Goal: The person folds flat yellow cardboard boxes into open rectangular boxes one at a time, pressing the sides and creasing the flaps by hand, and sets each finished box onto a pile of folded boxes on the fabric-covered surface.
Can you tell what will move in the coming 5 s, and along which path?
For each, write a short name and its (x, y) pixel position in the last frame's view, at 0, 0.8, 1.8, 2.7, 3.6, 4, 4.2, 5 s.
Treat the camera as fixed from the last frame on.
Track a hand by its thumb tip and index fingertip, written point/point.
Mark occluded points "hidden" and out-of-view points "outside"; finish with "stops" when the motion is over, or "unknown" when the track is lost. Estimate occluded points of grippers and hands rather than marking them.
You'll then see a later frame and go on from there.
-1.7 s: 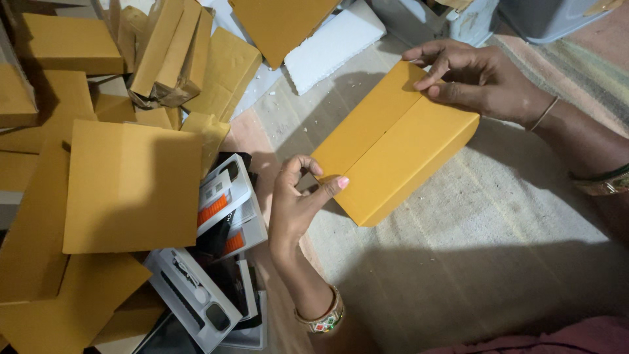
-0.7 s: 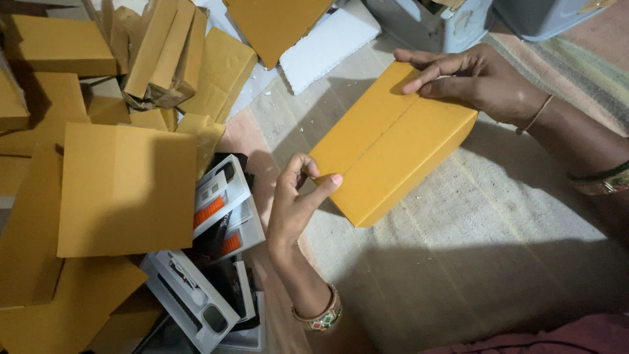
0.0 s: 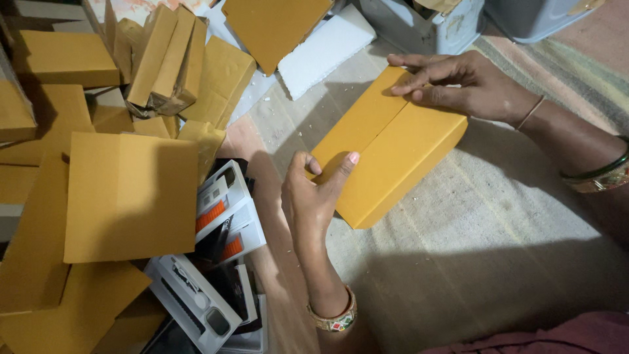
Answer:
yellow cardboard box: (386, 147) (386, 145) (368, 144) (369, 146) (376, 144) stops
left hand: (359, 160)/(320, 178) (360, 159)/(307, 137) (450, 119)/(375, 84) (319, 148)/(280, 143) (326, 161)/(291, 155) (329, 158)/(292, 153) (328, 156)/(285, 151) (437, 118)/(359, 87)
right hand: (417, 99)/(398, 92) (371, 191)/(351, 136) (403, 117)/(380, 74) (398, 106)/(380, 67) (354, 156)/(340, 105) (386, 99)/(386, 47) (396, 88)/(388, 50) (398, 96)/(390, 51)

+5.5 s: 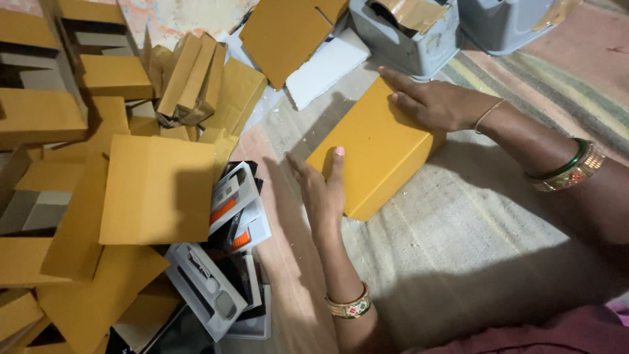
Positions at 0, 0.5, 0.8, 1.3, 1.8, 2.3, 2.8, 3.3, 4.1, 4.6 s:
yellow cardboard box: (374, 148) (373, 147) (372, 133) (360, 137) (361, 144) (364, 145) (362, 146) (367, 150) (374, 151) (369, 146)
left hand: (339, 148)/(287, 153) (336, 160)/(314, 160) (342, 168)/(319, 163) (352, 185)/(342, 170) (369, 203)/(362, 185) (344, 191)/(349, 193) (349, 184)/(296, 171) (346, 184)/(332, 191) (345, 188)/(330, 181) (338, 187)/(317, 169)
right hand: (392, 101)/(384, 67) (399, 97)/(392, 67) (401, 87)/(390, 59) (425, 121)/(388, 96) (406, 122)/(394, 115) (402, 99)/(398, 104) (397, 113)/(386, 74) (395, 113)/(383, 101) (384, 107)/(397, 104) (390, 105)/(376, 88)

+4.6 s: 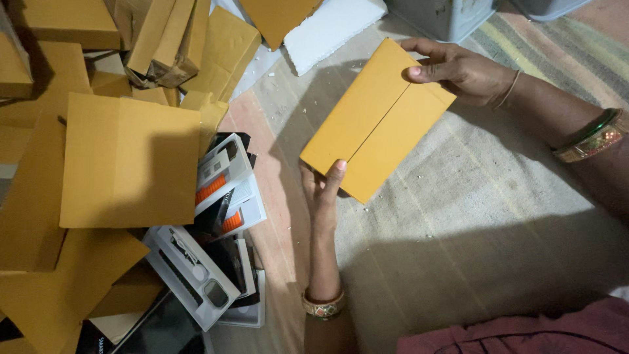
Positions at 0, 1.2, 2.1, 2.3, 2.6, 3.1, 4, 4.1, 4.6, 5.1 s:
yellow cardboard box: (377, 120) (369, 115) (364, 122) (364, 122) (366, 119) (370, 113) (376, 116) (376, 117) (371, 122) (371, 118)
left hand: (341, 166)/(315, 144) (332, 160)/(301, 134) (439, 110)/(370, 39) (438, 111)/(369, 44) (421, 123)/(354, 63) (380, 153)/(304, 121) (335, 148)/(331, 132) stops
right hand: (408, 73)/(389, 52) (395, 62)/(378, 36) (392, 70)/(376, 38) (393, 73)/(376, 43) (390, 71)/(376, 48) (389, 68)/(375, 45) (345, 171)/(325, 124) (345, 175)/(323, 126) (363, 104)/(361, 56) (376, 89)/(369, 46)

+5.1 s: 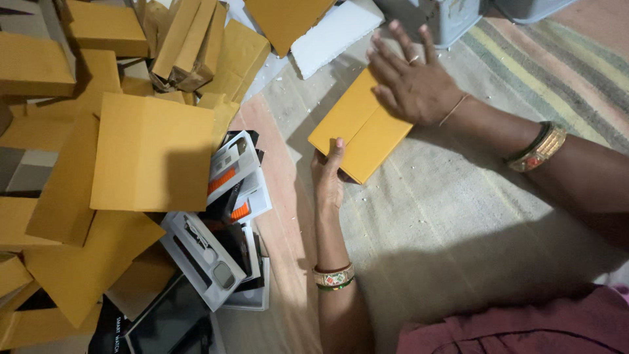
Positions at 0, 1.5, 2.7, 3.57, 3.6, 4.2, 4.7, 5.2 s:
yellow cardboard box: (371, 118) (368, 119) (375, 117) (365, 120) (365, 121) (369, 117) (367, 119) (394, 124)
left hand: (338, 144)/(333, 132) (333, 146)/(333, 135) (339, 152)/(328, 136) (425, 116)/(361, 51) (422, 118)/(360, 55) (383, 162)/(313, 115) (339, 152)/(326, 138) (367, 164)/(379, 155)
right hand: (376, 91)/(369, 52) (372, 100)/(360, 73) (390, 63)/(378, 39) (380, 65)/(368, 52) (379, 66)/(368, 52) (379, 67)/(369, 55) (389, 62)/(374, 48) (407, 62)/(385, 63)

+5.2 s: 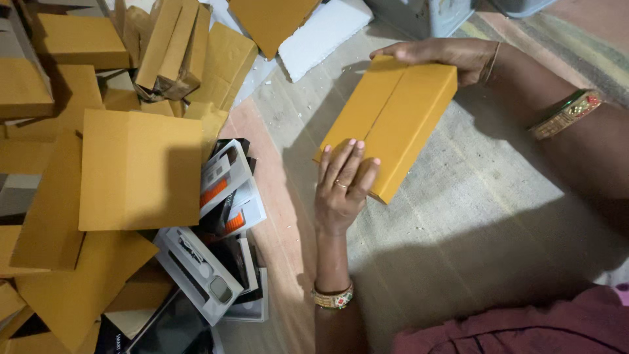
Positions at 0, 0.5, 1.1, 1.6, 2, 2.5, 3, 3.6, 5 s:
yellow cardboard box: (387, 125) (376, 107) (368, 112) (370, 112) stops
left hand: (362, 167)/(373, 158) (393, 176)/(355, 132) (435, 98)/(370, 41) (418, 114)/(349, 60) (392, 148)/(319, 102) (329, 135)/(297, 133) (324, 135)/(302, 130) (331, 130)/(321, 124) (326, 133)/(318, 124)
right hand: (398, 60)/(376, 62) (388, 62)/(374, 39) (379, 53)/(364, 38) (379, 59)/(366, 44) (380, 59)/(367, 43) (384, 55)/(368, 36) (392, 56)/(376, 36) (385, 73)/(386, 38) (385, 57)/(382, 30)

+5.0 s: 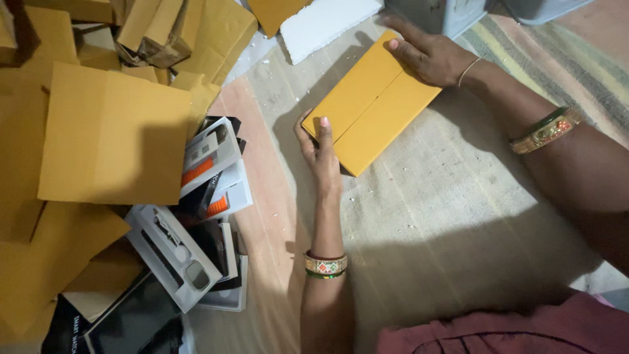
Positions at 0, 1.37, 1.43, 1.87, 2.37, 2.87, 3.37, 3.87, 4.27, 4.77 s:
flat yellow cardboard box blank: (275, 11) (275, 11) (275, 11) (275, 11) (275, 11) (275, 11) (275, 11) outside outside (395, 4)
left hand: (322, 121)/(314, 111) (389, 139)/(320, 87) (386, 144)/(313, 94) (347, 152)/(319, 128) outside (75, 79)/(63, 67) (266, 27)/(263, 35) outside/(263, 11) (202, 98)/(200, 91) (271, 140)/(246, 120)
right hand: (392, 48)/(390, 21) (381, 46)/(371, 33) (381, 46)/(371, 33) (391, 42)/(369, 33) (421, 10)/(388, 9) (394, 34)/(379, 26) (388, 45)/(378, 42) (385, 53)/(376, 49) (412, 12)/(375, 38) outside

